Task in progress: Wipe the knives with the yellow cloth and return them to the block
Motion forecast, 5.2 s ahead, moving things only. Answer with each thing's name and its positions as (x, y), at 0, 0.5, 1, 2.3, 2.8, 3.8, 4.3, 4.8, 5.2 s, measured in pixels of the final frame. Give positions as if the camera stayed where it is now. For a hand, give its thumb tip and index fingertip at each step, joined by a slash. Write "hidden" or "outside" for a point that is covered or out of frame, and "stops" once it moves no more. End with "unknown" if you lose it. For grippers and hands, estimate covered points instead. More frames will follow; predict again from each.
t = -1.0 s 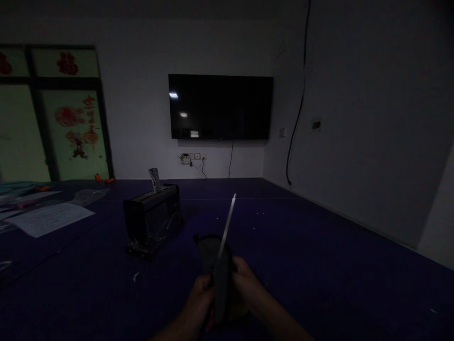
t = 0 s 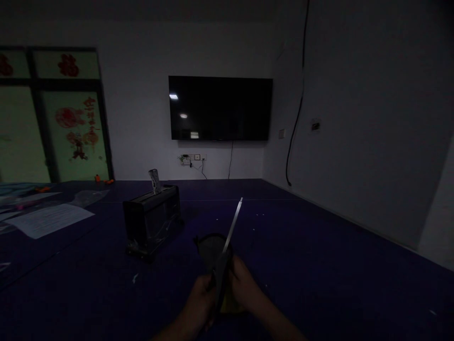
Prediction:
black-handled sharpening steel: (225, 250) (226, 249) (226, 250) (229, 252) (233, 251) (237, 252) (239, 254) (240, 256) (241, 258)
yellow and grey cloth: (221, 271) (221, 271) (222, 272) (225, 282) (226, 282) (228, 279) (232, 273) (235, 271) (239, 268)
left hand: (225, 278)/(225, 295) (225, 280)/(226, 296) (224, 279)/(225, 296) (231, 282)/(232, 302) (232, 287)/(231, 305) (235, 293)/(234, 295) (235, 291)/(234, 301) (234, 296)/(230, 307) (234, 297)/(226, 310)
right hand: (220, 262)/(214, 255) (222, 262)/(213, 256) (224, 263)/(214, 262) (224, 267)/(220, 274) (224, 268)/(219, 272) (231, 260)/(230, 272) (237, 253)/(237, 266) (242, 248)/(243, 262) (246, 246)/(247, 259)

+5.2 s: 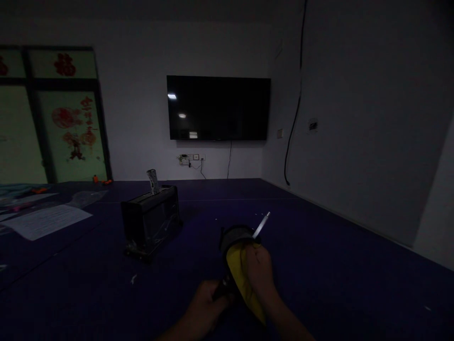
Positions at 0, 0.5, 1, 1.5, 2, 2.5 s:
yellow and grey cloth: (239, 266) (238, 267) (234, 274) (236, 271) (258, 251) (254, 253)
right hand: (246, 244)/(248, 258) (246, 245)/(248, 257) (239, 250)/(242, 264) (242, 246)/(241, 255) (264, 230)/(260, 236) (259, 232)/(256, 236)

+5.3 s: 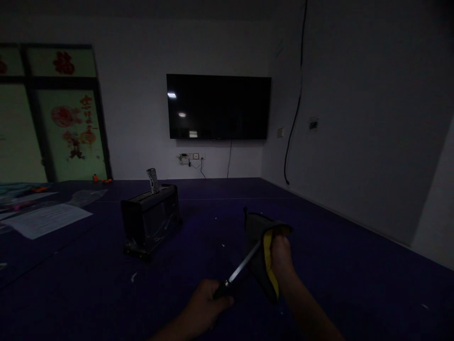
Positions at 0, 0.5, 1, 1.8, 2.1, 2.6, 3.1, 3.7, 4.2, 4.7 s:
black-handled sharpening steel: (244, 262) (241, 258) (232, 251) (225, 249) (223, 251) (222, 250) (220, 251) (216, 248) (219, 248) (237, 252)
yellow and grey cloth: hidden hidden hidden (226, 285) (226, 288) (226, 288) (225, 287) (226, 287) (227, 285) (244, 264)
left hand: (235, 300)/(224, 308) (235, 293)/(225, 305) (231, 289)/(230, 303) (224, 277)/(223, 304) (222, 276)/(221, 299) (220, 277)/(223, 298) (219, 277)/(221, 297) (218, 272)/(224, 291) (222, 278)/(225, 298) (235, 291)/(226, 308)

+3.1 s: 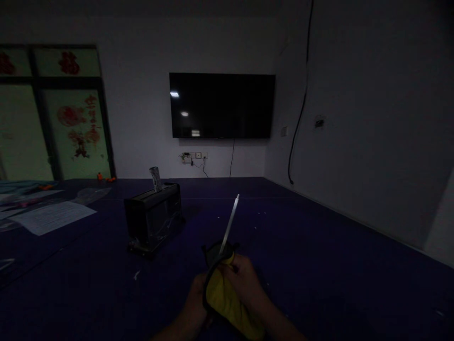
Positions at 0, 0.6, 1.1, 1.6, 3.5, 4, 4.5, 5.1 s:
black-handled sharpening steel: (221, 251) (217, 248) (220, 248) (239, 253) hidden (129, 143) (136, 148) (147, 153)
yellow and grey cloth: (226, 289) (227, 289) (229, 286) (246, 265) (222, 296) stops
left hand: (221, 278)/(222, 298) (219, 273)/(225, 293) (223, 279)/(226, 300) (236, 294)/(227, 310) unknown
right hand: (218, 266)/(215, 273) (220, 266)/(218, 273) (223, 266)/(217, 271) (245, 240)/(244, 244) (217, 292)/(216, 284) stops

